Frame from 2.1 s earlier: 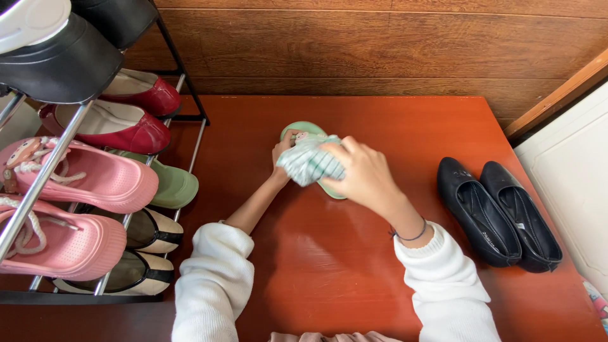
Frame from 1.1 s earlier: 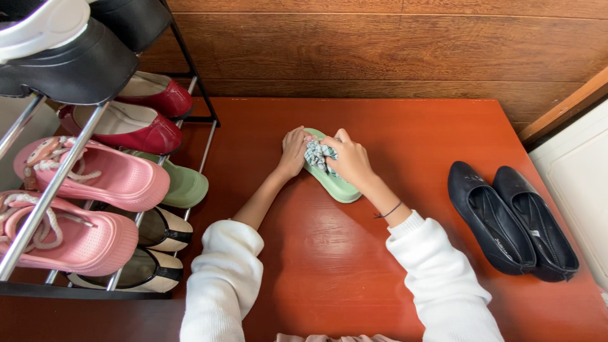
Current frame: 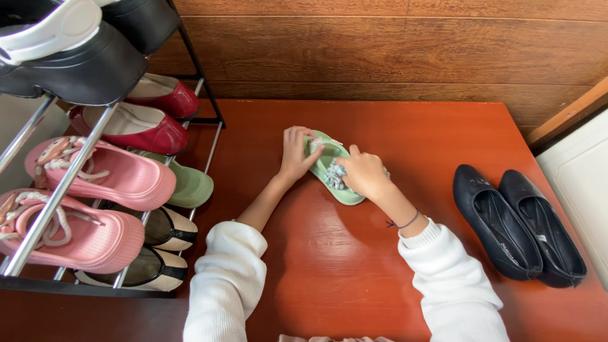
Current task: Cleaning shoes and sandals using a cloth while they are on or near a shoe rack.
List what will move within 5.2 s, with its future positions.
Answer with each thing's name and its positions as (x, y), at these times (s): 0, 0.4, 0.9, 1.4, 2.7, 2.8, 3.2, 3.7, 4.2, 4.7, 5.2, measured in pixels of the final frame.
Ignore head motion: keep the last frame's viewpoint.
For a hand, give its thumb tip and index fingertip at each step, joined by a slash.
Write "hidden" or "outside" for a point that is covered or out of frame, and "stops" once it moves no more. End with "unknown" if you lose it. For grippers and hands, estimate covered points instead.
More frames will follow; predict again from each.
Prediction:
green flip-flop: (333, 167) (333, 167) (330, 166) (345, 126) (334, 173) (340, 183) (329, 167) (323, 152) (312, 149) (312, 141) (321, 142)
green and white checked cloth: (342, 175) (384, 194) (367, 188) (364, 185) (374, 160) (355, 170) (390, 173) (406, 161) (379, 150) (413, 140) (402, 150)
left hand: (321, 146)/(310, 132) (362, 178)/(353, 171) (340, 152)/(322, 135) (321, 174)/(313, 137) (360, 207)/(383, 205) (367, 220)/(378, 220) (356, 200)/(374, 198) (348, 185)/(365, 170) (337, 181)/(362, 173) (342, 172)/(343, 161) (333, 168)/(323, 156)
right hand: (345, 174)/(334, 161) (380, 196)/(370, 181) (373, 192)/(355, 175) (384, 192)/(353, 172) (365, 157)/(375, 128) (344, 185)/(343, 155) (371, 175)/(365, 150) (386, 164)/(390, 135) (365, 160)/(353, 147) (398, 136)/(425, 119) (386, 151)/(417, 127)

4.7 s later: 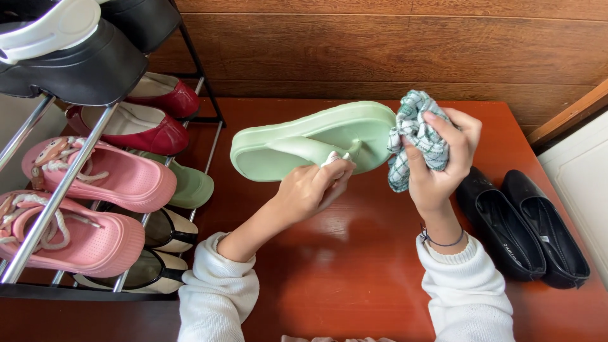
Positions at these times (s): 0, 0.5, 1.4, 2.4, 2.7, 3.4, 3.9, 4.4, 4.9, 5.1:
green flip-flop: (315, 142) (322, 143) (313, 136) (279, 137) (301, 143) (346, 171) (339, 178) (339, 167) (277, 125) (266, 119)
green and white checked cloth: (416, 139) (405, 149) (330, 180) (347, 167) (356, 163) (357, 213) (400, 183) (387, 156) (319, 202) (323, 200)
left hand: (344, 171)/(345, 160) (334, 167)/(324, 155) (270, 127)/(276, 114) (238, 126)/(273, 106) (250, 160)/(296, 116) (323, 183)/(331, 126) (332, 187)/(335, 138) (316, 167)/(331, 129) (242, 123)/(258, 111) (221, 115)/(231, 124)
right hand: (401, 135)/(428, 118) (389, 150)/(421, 126) (309, 202)/(318, 183) (334, 175)/(345, 161) (344, 159)/(354, 125) (327, 214)/(352, 199) (383, 182)/(399, 153) (382, 151)/(404, 137) (306, 215)/(297, 212) (316, 221)/(305, 219)

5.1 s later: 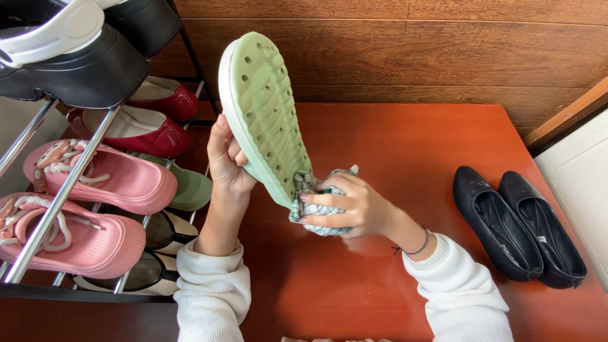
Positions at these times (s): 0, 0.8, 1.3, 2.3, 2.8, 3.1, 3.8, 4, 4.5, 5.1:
green flip-flop: (266, 122) (283, 137) (269, 126) (249, 116) (275, 127) (257, 120) (257, 149) (255, 154) (273, 167) (347, 203)
green and white checked cloth: (323, 201) (337, 176) (330, 196) (330, 200) (325, 191) (322, 196) (360, 194) (356, 200) (356, 196) (368, 166)
left hand: (222, 118)/(231, 126) (251, 140)/(265, 145) (224, 132)/(243, 130) (197, 123)/(210, 137) (215, 134)/(251, 109) (181, 130)/(219, 137) (207, 132)/(244, 116) (226, 141)/(260, 124) (273, 155)/(296, 129) (332, 214)/(340, 167)
right hand: (316, 222)/(305, 220) (335, 186)/(325, 165) (318, 218)/(309, 203) (308, 217)/(303, 219) (300, 208)/(293, 203) (301, 214)/(289, 212) (327, 216)/(333, 231) (338, 223)/(355, 241) (357, 200)/(352, 175) (362, 162)/(347, 152)

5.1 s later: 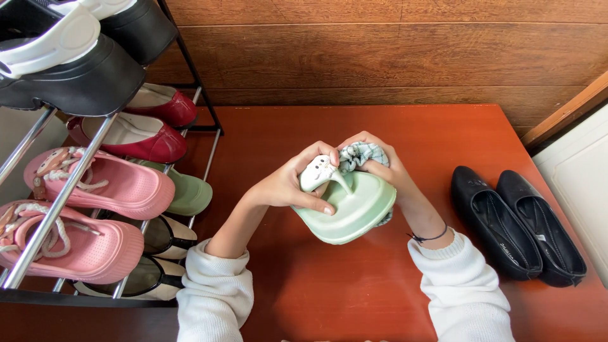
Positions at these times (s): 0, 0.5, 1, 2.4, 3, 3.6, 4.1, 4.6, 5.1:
green flip-flop: (344, 201) (318, 192) (289, 153) (317, 139) (312, 153) (326, 179) (299, 154) (289, 149) (293, 155)
green and white checked cloth: (365, 165) (392, 197) (397, 175) (341, 177) (390, 190) (361, 188) (387, 188) (391, 183) (370, 180)
left hand: (330, 213)/(336, 166) (340, 226)/(348, 181) (332, 161)/(320, 133) (294, 164)/(287, 111) (344, 174)/(337, 180) (348, 222)/(346, 227) (334, 195)/(331, 195) (329, 188)/(327, 182) (333, 182)/(330, 178)
right hand: (359, 162)/(344, 152) (380, 201)/(359, 182) (385, 185)/(371, 156) (338, 187)/(330, 156) (382, 198)/(368, 163) (353, 185)/(340, 164) (375, 183)/(357, 160) (383, 187)/(364, 162) (360, 187)/(344, 160)

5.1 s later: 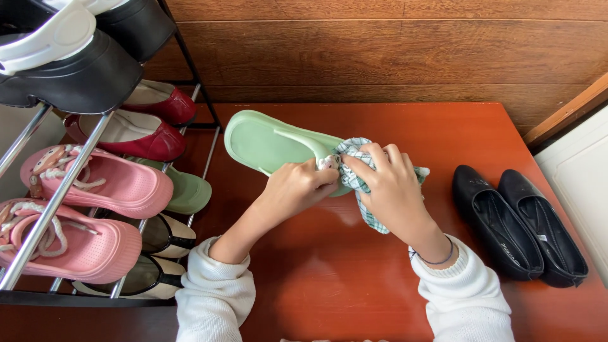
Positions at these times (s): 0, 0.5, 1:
green flip-flop: (293, 153) (293, 144) (304, 144)
green and white checked cloth: (371, 179) (389, 231) (327, 246)
left hand: (333, 181)/(330, 177) (332, 165)/(321, 168) (321, 143)/(317, 136)
right hand: (360, 186)/(344, 159) (373, 221)/(354, 202) (312, 259)/(302, 227)

